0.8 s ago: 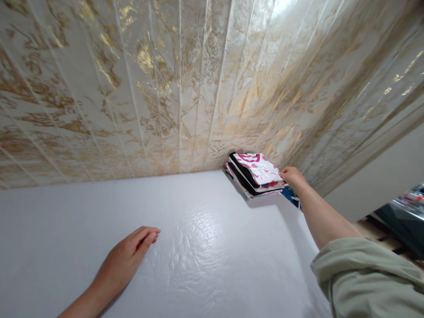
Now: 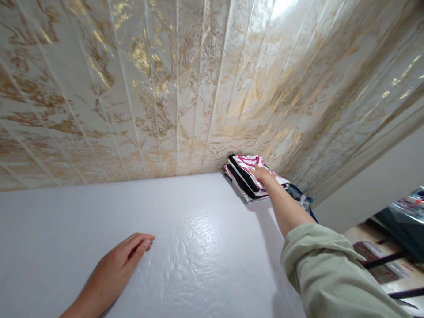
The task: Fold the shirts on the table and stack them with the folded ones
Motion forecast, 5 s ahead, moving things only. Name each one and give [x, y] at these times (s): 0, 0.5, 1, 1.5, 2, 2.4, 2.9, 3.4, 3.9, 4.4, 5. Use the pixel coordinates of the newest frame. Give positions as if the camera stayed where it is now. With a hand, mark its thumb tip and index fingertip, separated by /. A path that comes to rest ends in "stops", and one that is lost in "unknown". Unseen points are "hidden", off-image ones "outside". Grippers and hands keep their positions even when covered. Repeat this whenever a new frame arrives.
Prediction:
white shirt with pink print: [257, 169] [262, 172] [264, 185] stops
grey T-shirt with pink collar: hidden hidden hidden hidden outside outside outside outside outside [134, 260] [146, 262]
left hand: [151, 243]/[155, 241] [150, 241]/[155, 242] [150, 242]/[154, 241] [149, 241]/[155, 242] [148, 246]/[155, 248] [131, 264]/[143, 261] unknown
right hand: [250, 168]/[256, 166] [263, 163]/[265, 163] [260, 173]/[265, 171] [226, 192]/[228, 183] [173, 244]/[167, 232] [176, 243]/[169, 234] [175, 245]/[169, 236] [176, 247]/[169, 238] [177, 247]/[168, 240] [162, 260]/[156, 248] [164, 271]/[162, 251]

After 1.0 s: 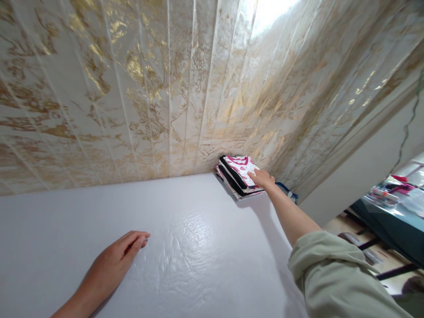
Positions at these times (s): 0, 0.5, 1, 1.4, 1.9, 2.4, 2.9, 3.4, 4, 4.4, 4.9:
grey T-shirt with pink collar: hidden hidden hidden hidden outside outside outside [132, 247] [140, 257] [147, 283] [146, 297]
left hand: [144, 239]/[148, 239] [143, 238]/[148, 239] [142, 242]/[149, 244] [126, 259]/[137, 257] unknown
right hand: [247, 172]/[252, 170] [216, 190]/[218, 182] [166, 241]/[161, 230] [170, 240]/[162, 232] [168, 242]/[162, 234] [169, 243]/[163, 236] [171, 243]/[162, 237] [157, 248]/[151, 240] [159, 265]/[155, 247] [188, 214]/[191, 219] [196, 210]/[194, 204]

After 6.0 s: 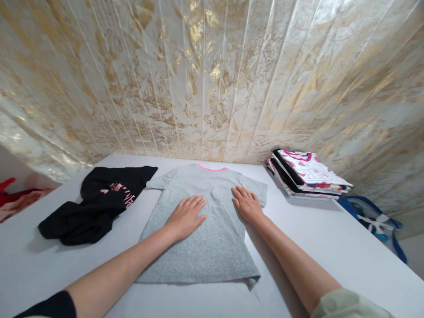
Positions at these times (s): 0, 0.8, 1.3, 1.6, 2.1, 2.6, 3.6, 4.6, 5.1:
grey T-shirt with pink collar: [204, 224] [201, 223] [204, 226] [205, 238] [202, 232] [200, 232] [203, 230] [210, 232] [210, 232]
left hand: [206, 217]/[208, 203] [172, 221]/[177, 207] [155, 225]/[165, 221] [160, 205]/[162, 196] [180, 180]/[177, 187] [186, 173]/[184, 181] unknown
right hand: [234, 199]/[233, 190] [247, 233]/[243, 216] [261, 265]/[250, 255] [261, 241]/[256, 238] [206, 196]/[209, 185] [207, 196]/[209, 185] [216, 184]/[216, 179] [231, 181]/[235, 174] [242, 190]/[246, 183]

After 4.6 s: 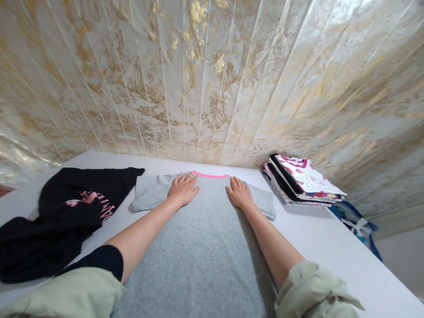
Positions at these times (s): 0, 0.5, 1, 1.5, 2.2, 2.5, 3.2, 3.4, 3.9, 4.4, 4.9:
right hand: [227, 187]/[231, 178] [240, 197]/[243, 188] stops

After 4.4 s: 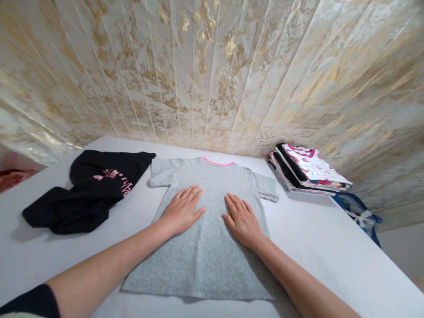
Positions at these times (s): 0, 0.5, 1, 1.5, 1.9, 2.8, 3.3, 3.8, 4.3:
grey T-shirt with pink collar: [209, 223] [209, 223] [209, 223] [209, 223] [209, 223] [209, 223] [210, 207] [205, 210] [206, 209]
left hand: [204, 209]/[202, 192] [197, 215]/[196, 197] [198, 188]/[194, 176] [192, 191]/[187, 178] [193, 191]/[188, 178] [261, 214]/[263, 201] [237, 169]/[245, 172] [235, 174]/[242, 172] [243, 175]/[246, 171]
right hand: [225, 214]/[226, 197] [231, 219]/[229, 203] [216, 216]/[214, 199] [223, 215]/[220, 197] [264, 221]/[263, 207] [272, 186]/[275, 183] [258, 184]/[256, 167] [224, 214]/[221, 199] [228, 204]/[231, 190]

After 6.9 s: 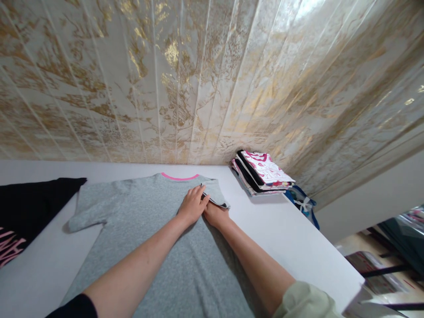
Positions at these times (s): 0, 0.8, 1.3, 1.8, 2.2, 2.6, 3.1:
left hand: [207, 196]/[206, 187] [204, 196]/[206, 190] [202, 198]/[206, 188] [211, 213]/[217, 213] [218, 219]/[220, 212] stops
right hand: [202, 202]/[201, 193] [205, 220]/[211, 206] [214, 220]/[210, 218] [229, 212]/[225, 208] [229, 211]/[225, 208] [228, 211]/[226, 209] [231, 213]/[224, 207]

